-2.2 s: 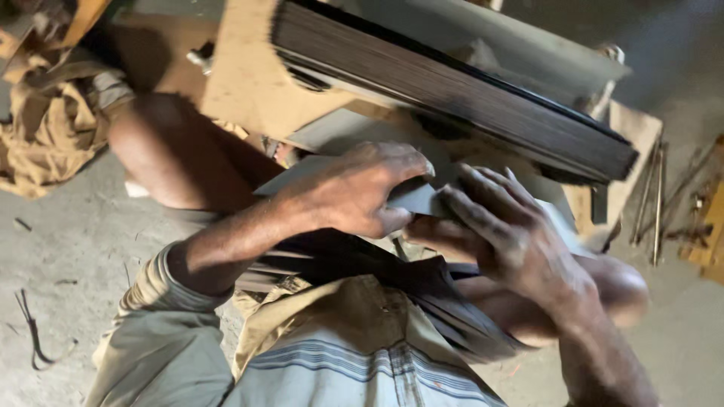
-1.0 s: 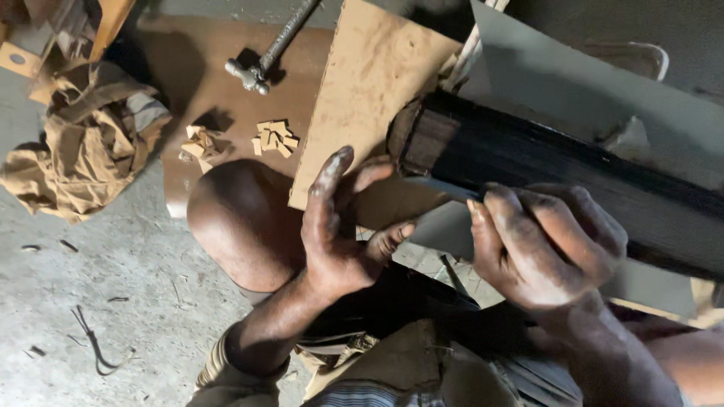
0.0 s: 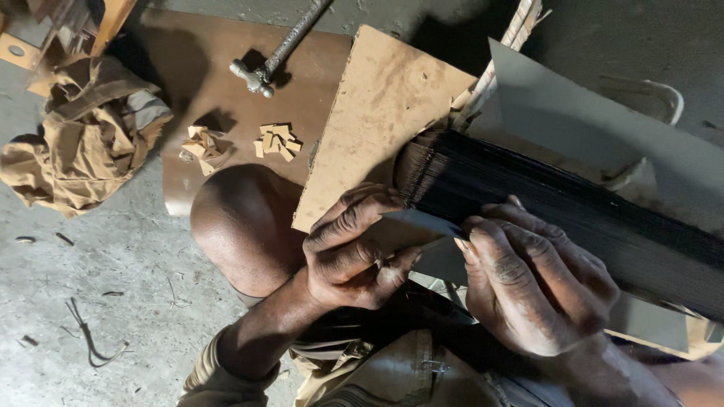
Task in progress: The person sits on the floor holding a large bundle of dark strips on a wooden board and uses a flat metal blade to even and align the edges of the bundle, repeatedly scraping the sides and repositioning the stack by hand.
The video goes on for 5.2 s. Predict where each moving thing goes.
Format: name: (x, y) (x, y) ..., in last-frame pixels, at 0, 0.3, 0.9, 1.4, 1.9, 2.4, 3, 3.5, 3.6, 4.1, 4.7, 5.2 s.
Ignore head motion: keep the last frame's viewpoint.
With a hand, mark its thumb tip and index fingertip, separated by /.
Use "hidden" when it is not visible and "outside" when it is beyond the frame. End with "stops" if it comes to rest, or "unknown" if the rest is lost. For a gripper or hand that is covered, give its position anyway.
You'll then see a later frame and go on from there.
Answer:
thin grey metal sheet: (475, 235) (477, 233) (454, 222) (496, 240) (532, 254) (523, 250) (520, 249) (521, 242) (527, 238) (550, 252) (541, 260) hidden
left hand: (414, 251)/(392, 245) (413, 250)/(405, 234) (406, 240)/(376, 228) (369, 215)/(359, 185) (330, 188)/(329, 172) (369, 191)/(329, 171) (363, 190)/(326, 170) (350, 188)/(317, 172) (355, 169)/(322, 160) (366, 195)/(376, 197) (395, 217)/(380, 206) (407, 213)/(396, 193)
right hand: (467, 231)/(476, 219) (469, 231)/(481, 220) (456, 219)/(458, 212) (555, 266)/(598, 274) (605, 282)/(644, 287) (573, 265)/(602, 272) (590, 269)/(601, 282) (562, 252)/(607, 272) (563, 247)/(611, 255) (589, 310)/(645, 292) (628, 311)/(654, 308) (579, 333)/(648, 320)

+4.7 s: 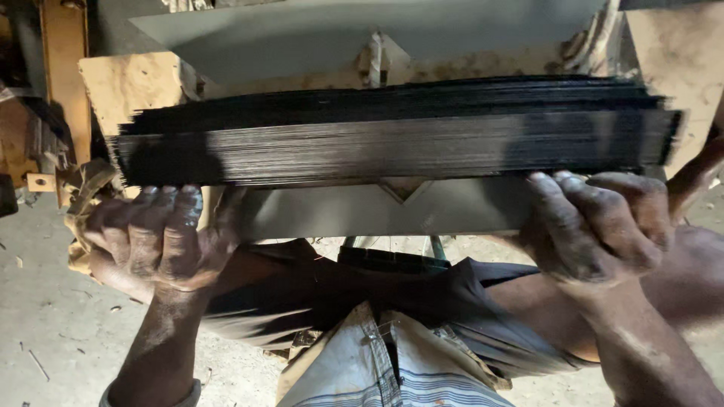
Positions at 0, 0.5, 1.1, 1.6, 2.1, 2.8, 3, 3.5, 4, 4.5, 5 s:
thin grey metal sheet: (402, 217) (402, 217) (398, 189) (393, 191) (399, 202) (404, 162) (387, 174) (386, 186) (392, 180) (393, 176) (414, 161)
left hand: (241, 196)/(193, 192) (232, 189)/(199, 175) (341, 217)/(342, 171) (335, 233)/(337, 192) (293, 232)/(312, 206) (578, 190)/(599, 174) (610, 196)/(625, 164) (631, 187)/(639, 154) (647, 193)/(658, 158) (635, 192)/(654, 162) (521, 170)/(545, 156)
right hand: (533, 199)/(542, 183) (453, 244)/(497, 201) (429, 268)/(418, 184) (427, 268)/(422, 185) (594, 227)/(606, 219) (588, 180)/(640, 163) (592, 177)/(623, 171) (595, 186)/(626, 169) (592, 188)/(612, 176) (591, 177)/(618, 165) (663, 214)/(715, 205)

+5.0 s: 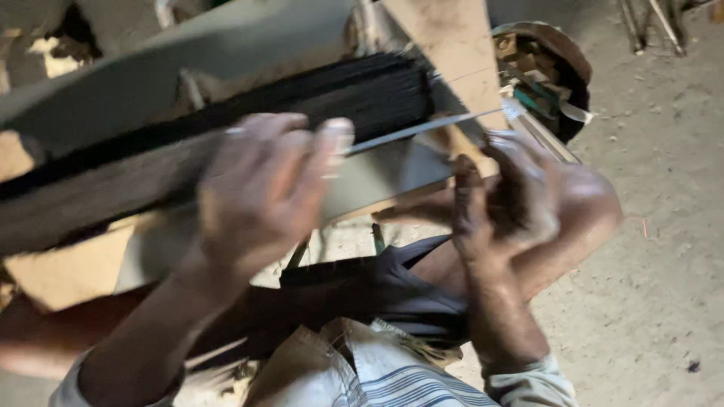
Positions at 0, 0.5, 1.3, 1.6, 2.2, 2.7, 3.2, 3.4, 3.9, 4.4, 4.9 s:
thin grey metal sheet: (260, 175) (242, 181) (246, 182) (244, 181) (261, 181) hidden hidden hidden hidden hidden hidden
thin grey metal sheet: (345, 190) (345, 190) (345, 190) (345, 190) (345, 190) (345, 190) (343, 169) (343, 168) (341, 179) (292, 166) (291, 161)
left hand: (322, 156)/(323, 138) (192, 202)/(158, 203) (179, 203)/(156, 207) (184, 197)/(169, 197) (173, 217)/(163, 212) (218, 245)/(189, 208) (259, 243)/(270, 196) (246, 229)/(263, 194) (266, 245)/(271, 195) (59, 301)/(38, 285) (103, 278)/(15, 262)
right hand: (463, 159)/(493, 140) (391, 147)/(391, 130) (394, 148)/(385, 141) (401, 145)/(387, 139) (422, 149)/(407, 147) (298, 256)/(295, 207) (321, 254)/(283, 179) (314, 259)/(278, 192) (340, 249)/(302, 202) (297, 203)/(234, 190) (115, 234)/(78, 245)

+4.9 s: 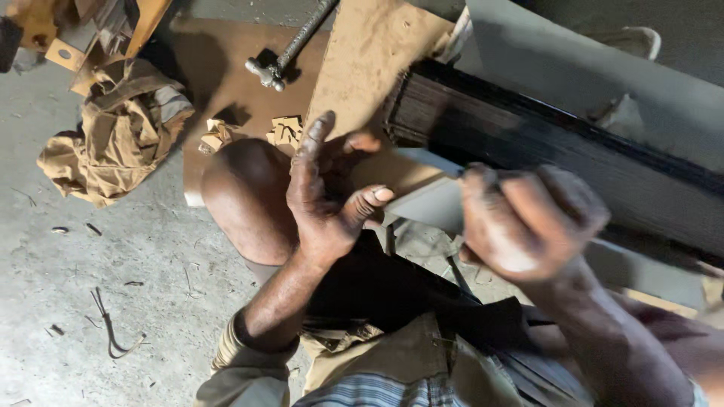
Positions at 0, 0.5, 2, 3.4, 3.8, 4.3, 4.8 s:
thin grey metal sheet: (486, 181) (467, 167) (444, 161) (523, 201) (528, 200) (526, 199) (542, 206)
left hand: (393, 197)/(336, 131) (397, 200)/(342, 149) (401, 182)/(381, 170) (305, 118)/(307, 128) (346, 132)/(320, 125) (346, 136)/(324, 129) (344, 131)/(327, 122)
right hand: (478, 188)/(472, 183) (455, 173)/(469, 149) (452, 164)/(458, 146) (543, 246)/(631, 231) (589, 227)/(630, 229) (599, 233)/(602, 235) (620, 230)/(604, 222)

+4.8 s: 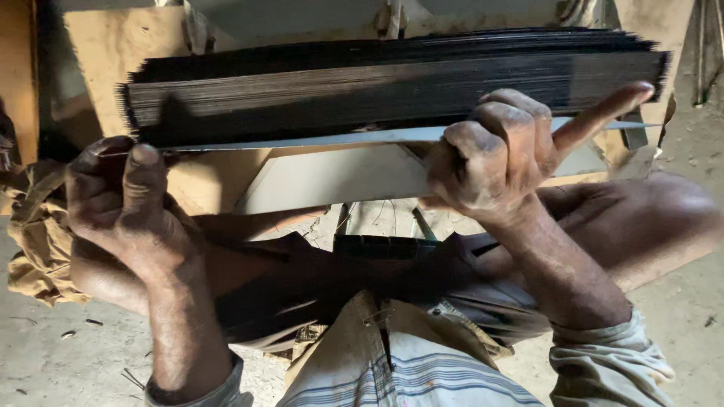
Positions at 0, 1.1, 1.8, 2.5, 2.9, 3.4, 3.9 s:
thin grey metal sheet: (373, 137) (388, 129) (394, 124) hidden hidden hidden hidden
thin grey metal sheet: (396, 175) (396, 175) (396, 175) (395, 167) (389, 169) (386, 179) (419, 150)
left hand: (146, 153)/(126, 151) (199, 165)/(194, 150) (229, 155)/(209, 147) (341, 193)/(343, 150) (349, 199)/(350, 149) (338, 213)/(343, 167) (423, 183)/(456, 159)
right hand: (477, 122)/(452, 122) (480, 181)/(520, 123) (515, 139)/(537, 113) (442, 229)/(433, 159) (443, 222)/(431, 164) (436, 221)/(427, 164) (565, 179)/(583, 177)

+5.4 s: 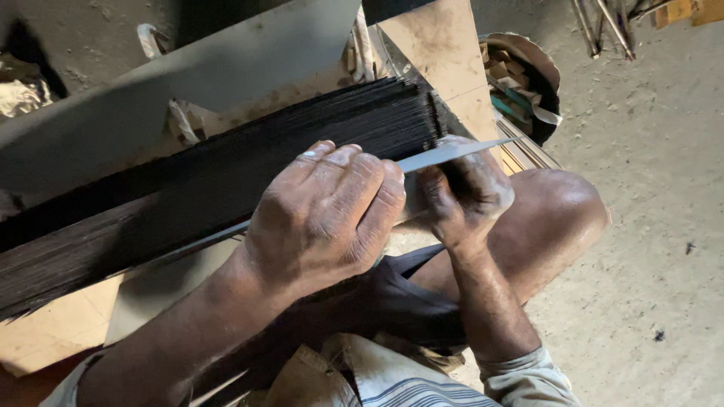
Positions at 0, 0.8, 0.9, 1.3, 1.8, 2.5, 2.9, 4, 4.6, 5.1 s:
thin grey metal sheet: (255, 224) (260, 225) (260, 224) (243, 223) (248, 224) (242, 217) (275, 204) hidden hidden hidden
thin grey metal sheet: (192, 277) (192, 277) (192, 277) (192, 277) (192, 277) (192, 277) (192, 277) (245, 295) (255, 301) (225, 336)
left hand: (393, 192)/(387, 165) (369, 186)/(372, 159) (305, 197)/(304, 187) (192, 250)/(158, 258) (156, 240)/(164, 245) (175, 261)/(169, 255) (183, 269)/(149, 259) (240, 273)/(251, 237) (259, 256)/(261, 240) (254, 285)/(252, 234)
right hand: (427, 163)/(441, 150) (455, 151)/(474, 140) (467, 177)/(491, 160) (439, 166)/(438, 162) (437, 171)/(424, 167) (399, 167)/(386, 166) (405, 167)/(391, 171) (318, 289)/(289, 229) (316, 280)/(285, 240) (309, 309)/(266, 259)

